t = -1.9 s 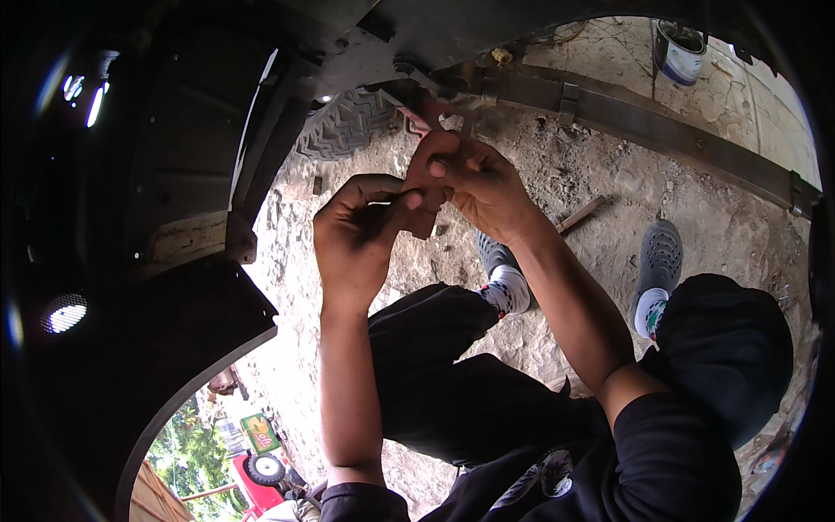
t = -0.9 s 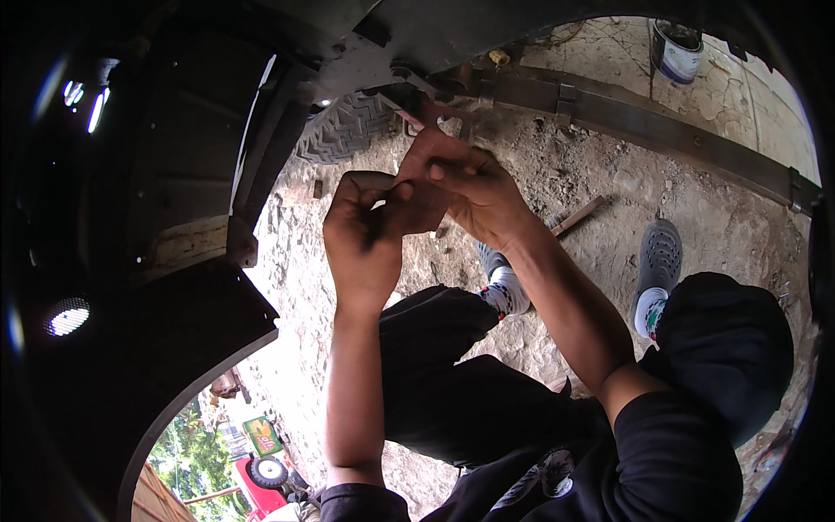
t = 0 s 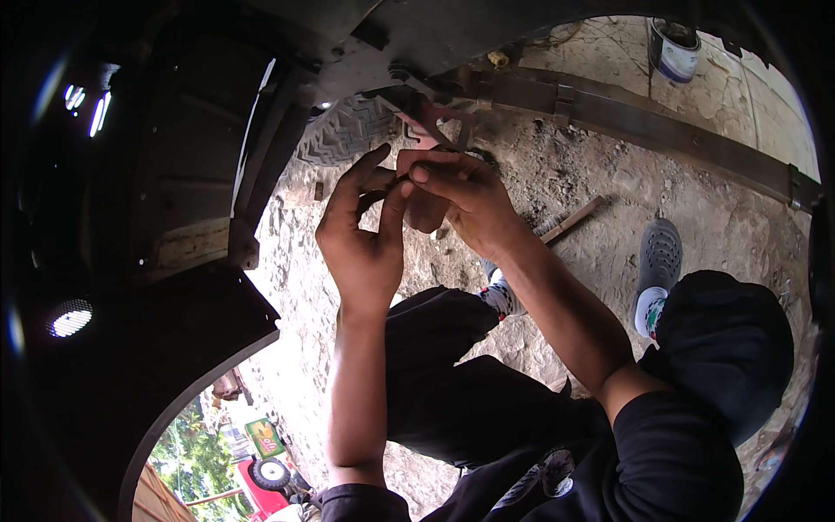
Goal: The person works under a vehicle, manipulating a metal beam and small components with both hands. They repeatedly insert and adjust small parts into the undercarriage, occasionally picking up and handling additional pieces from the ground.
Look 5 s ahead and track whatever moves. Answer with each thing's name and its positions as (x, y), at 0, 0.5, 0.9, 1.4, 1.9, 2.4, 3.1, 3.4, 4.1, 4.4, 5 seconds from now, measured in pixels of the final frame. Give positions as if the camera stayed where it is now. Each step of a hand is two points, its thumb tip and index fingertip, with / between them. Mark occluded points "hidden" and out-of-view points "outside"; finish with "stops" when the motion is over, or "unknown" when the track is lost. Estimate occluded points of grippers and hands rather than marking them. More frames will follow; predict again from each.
reddish-brown piece of sandpaper: (424, 193) (433, 197) (456, 168) (495, 81) (466, 76) (468, 83) (470, 74) (467, 73) (467, 86) (466, 87) (457, 84)
left hand: (405, 185)/(394, 168) (410, 196)/(407, 166) (406, 184)/(391, 157) (423, 176)/(420, 160) (433, 174)/(433, 158) (430, 170)/(433, 154) (440, 168)/(442, 152) (440, 168)/(441, 154) (435, 178)/(436, 163) (436, 181)/(437, 165) (434, 185)/(434, 167)
right hand: (423, 171)/(404, 164) (425, 176)/(407, 174) (461, 134)/(441, 123) (490, 75)/(496, 71) (460, 76)/(461, 74) (460, 82)/(464, 76) (462, 79)/(465, 69) (461, 76)/(463, 66) (459, 83)/(461, 77) (455, 90)/(464, 76) (429, 104)/(458, 69)

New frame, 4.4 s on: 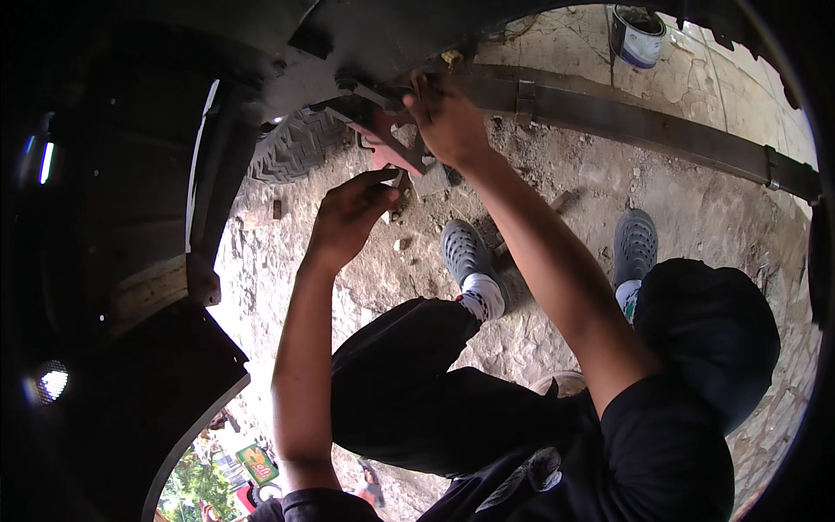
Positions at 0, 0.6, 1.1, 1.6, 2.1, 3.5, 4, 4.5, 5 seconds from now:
reddish-brown piece of sandpaper: (420, 89) (410, 87) (408, 96) (410, 86) (393, 99) (394, 181) (416, 203) (397, 203) (405, 220)
left hand: (394, 195)/(393, 177) (392, 199)/(391, 179) (398, 200)/(396, 181) (395, 200)/(394, 180) (389, 209)/(387, 188) (373, 185)/(371, 166) (387, 203)/(388, 185) (374, 202)/(375, 185) (378, 207)/(382, 193)
right hand: (408, 94)/(417, 78) (381, 111)/(411, 71) (391, 116)/(418, 79) (391, 116)/(412, 63) (394, 121)/(400, 81) (399, 187)/(382, 183) (420, 191)/(403, 182) (389, 218)/(389, 174) (397, 211)/(390, 196)

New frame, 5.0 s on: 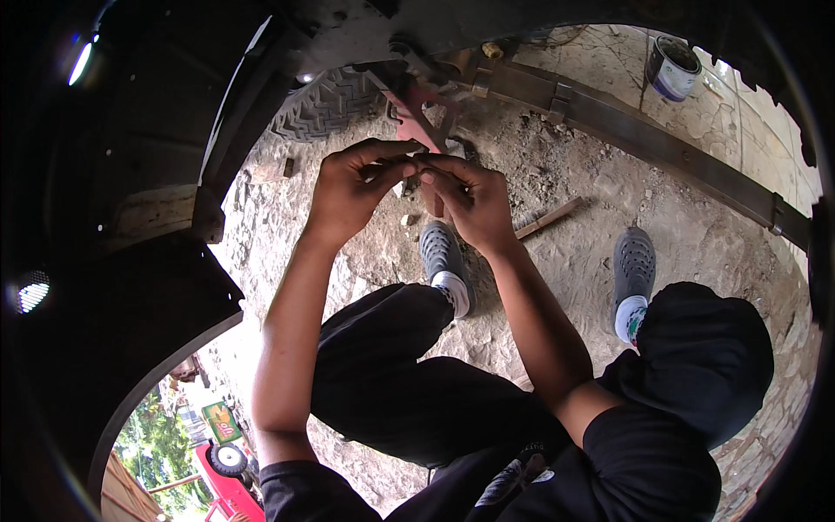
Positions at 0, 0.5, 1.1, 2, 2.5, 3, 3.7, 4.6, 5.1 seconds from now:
reddish-brown piece of sandpaper: (431, 187) (433, 189) (443, 192) (436, 189) (450, 182) (458, 184) (459, 184) (460, 180) (455, 189)
left hand: (408, 169)/(413, 157) (413, 173)/(415, 163) (419, 169)/(423, 157) (417, 161)/(419, 145) (434, 168)/(440, 160) (447, 169)/(458, 168) (446, 174)/(448, 155) (441, 163)/(442, 159) (439, 178)/(439, 163)
right hand: (425, 176)/(420, 162) (426, 179)/(430, 166) (435, 181)/(436, 176) (436, 198)/(432, 182) (445, 181)/(457, 152) (454, 171)/(457, 147) (461, 166)/(456, 161) (469, 167)/(463, 153) (458, 167)/(456, 149)

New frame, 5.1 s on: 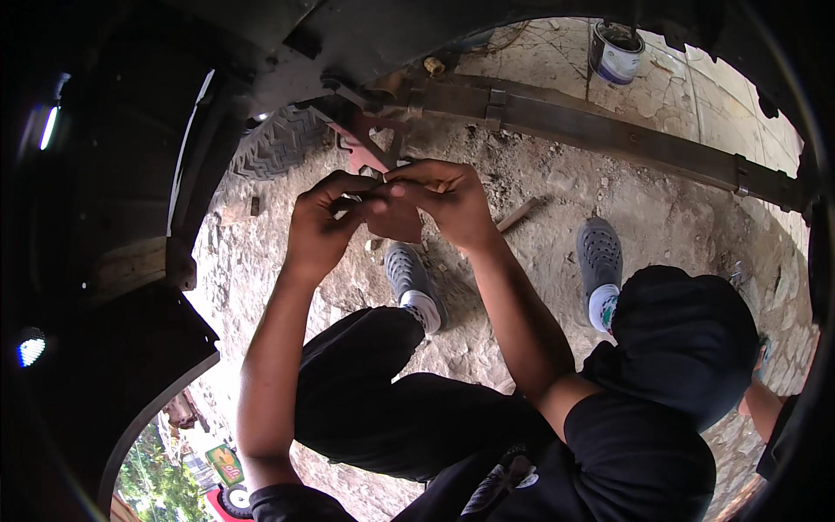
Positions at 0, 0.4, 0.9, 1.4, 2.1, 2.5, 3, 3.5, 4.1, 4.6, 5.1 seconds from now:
reddish-brown piece of sandpaper: (394, 214) (391, 210) (379, 183) (388, 178) (387, 190) (399, 168) (404, 89) (410, 98) (380, 108) (398, 151) (380, 167)
left hand: (378, 205)/(376, 192) (360, 208)/(371, 195) (380, 203)/(359, 154) (378, 195)/(378, 174) (378, 206)/(385, 196) (381, 191)/(381, 172) (360, 106)/(357, 109) (346, 99)/(350, 94) (353, 115)/(350, 108) (395, 164)/(390, 145) (370, 172)/(368, 153)
right hand: (393, 192)/(390, 175) (399, 196)/(389, 190) (393, 192)/(392, 178) (395, 194)/(397, 173) (398, 184)/(386, 184) (419, 168)/(419, 167) (407, 80)/(411, 75) (402, 87)/(403, 84) (384, 105)/(379, 98) (410, 155)/(406, 145) (395, 181)/(390, 168)

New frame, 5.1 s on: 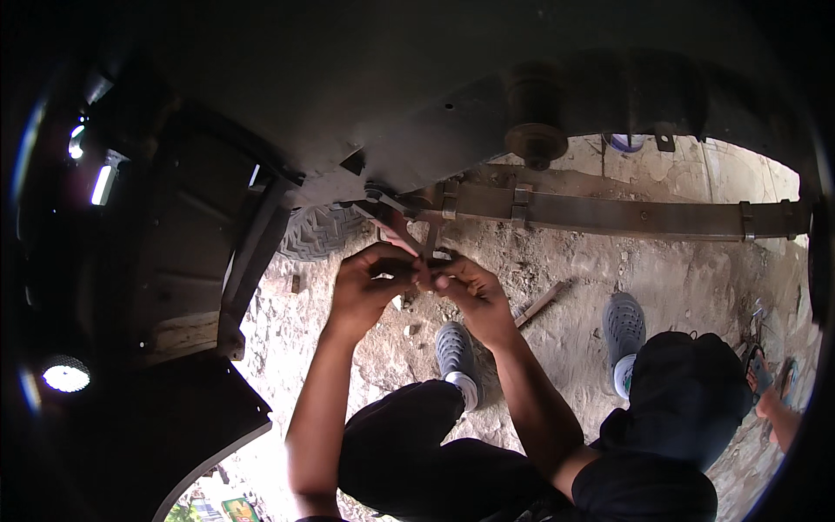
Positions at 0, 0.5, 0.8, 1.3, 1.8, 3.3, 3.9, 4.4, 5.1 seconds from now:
reddish-brown piece of sandpaper: (423, 274) (397, 360) (403, 358) (410, 360) (375, 353) (378, 347) (380, 340) (393, 351) (423, 341)
left hand: (414, 279)/(412, 263) (374, 350)/(380, 334) (382, 351)/(384, 332) (392, 350)/(393, 332) (360, 348)/(365, 329) (364, 354)/(358, 334) (373, 354)/(361, 326) (367, 351)/(373, 333) (394, 338)/(417, 338)
right hand: (436, 287)/(430, 274) (410, 340)/(398, 324) (421, 347)/(408, 316) (420, 342)/(419, 325) (386, 360)/(377, 335) (391, 354)/(380, 332) (391, 359)/(395, 316) (415, 358)/(411, 340) (442, 357)/(423, 309)

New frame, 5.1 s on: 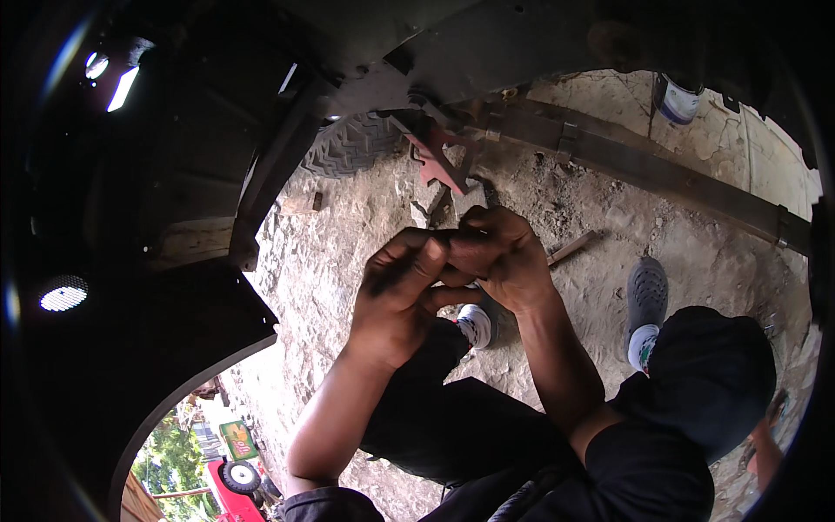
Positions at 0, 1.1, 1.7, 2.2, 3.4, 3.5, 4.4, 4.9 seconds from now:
reddish-brown piece of sandpaper: (459, 251) (487, 253) (475, 254) (469, 261) (520, 190) (530, 179) (490, 107) (491, 107)
left hand: (428, 242)/(452, 247) (469, 287)/(470, 260) (457, 274)/(444, 243) (455, 285)/(447, 260) (453, 245)/(450, 223) (454, 244)/(450, 223) (441, 115)/(441, 121) (437, 107)/(439, 118)
right hand: (477, 272)/(462, 217) (492, 264)/(495, 238) (494, 257)/(492, 223) (487, 251)/(473, 239) (522, 187)/(523, 180) (530, 179)/(533, 173) (477, 105)/(481, 105) (485, 102)/(488, 101)

